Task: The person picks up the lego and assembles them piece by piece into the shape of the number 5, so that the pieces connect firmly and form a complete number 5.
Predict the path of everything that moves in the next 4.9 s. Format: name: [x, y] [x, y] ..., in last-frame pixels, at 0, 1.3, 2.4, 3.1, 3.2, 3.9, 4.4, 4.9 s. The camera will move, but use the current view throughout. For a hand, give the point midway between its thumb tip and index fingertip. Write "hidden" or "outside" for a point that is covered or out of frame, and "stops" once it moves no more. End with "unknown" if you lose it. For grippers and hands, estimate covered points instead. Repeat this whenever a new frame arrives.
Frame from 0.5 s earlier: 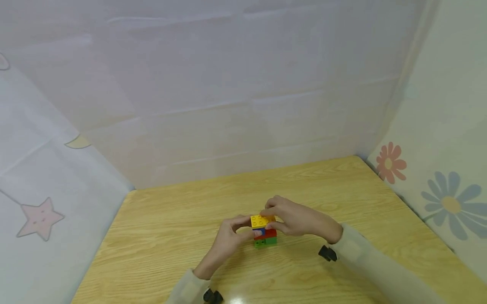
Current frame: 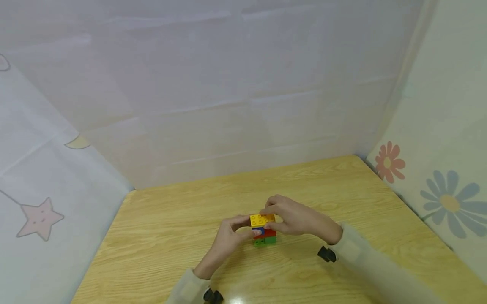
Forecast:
multicolored lego number 5: [263, 230] [265, 230] [259, 229] [256, 220] stops
left hand: [254, 224] [253, 226] [244, 222] [240, 207] [240, 207] [239, 208] stops

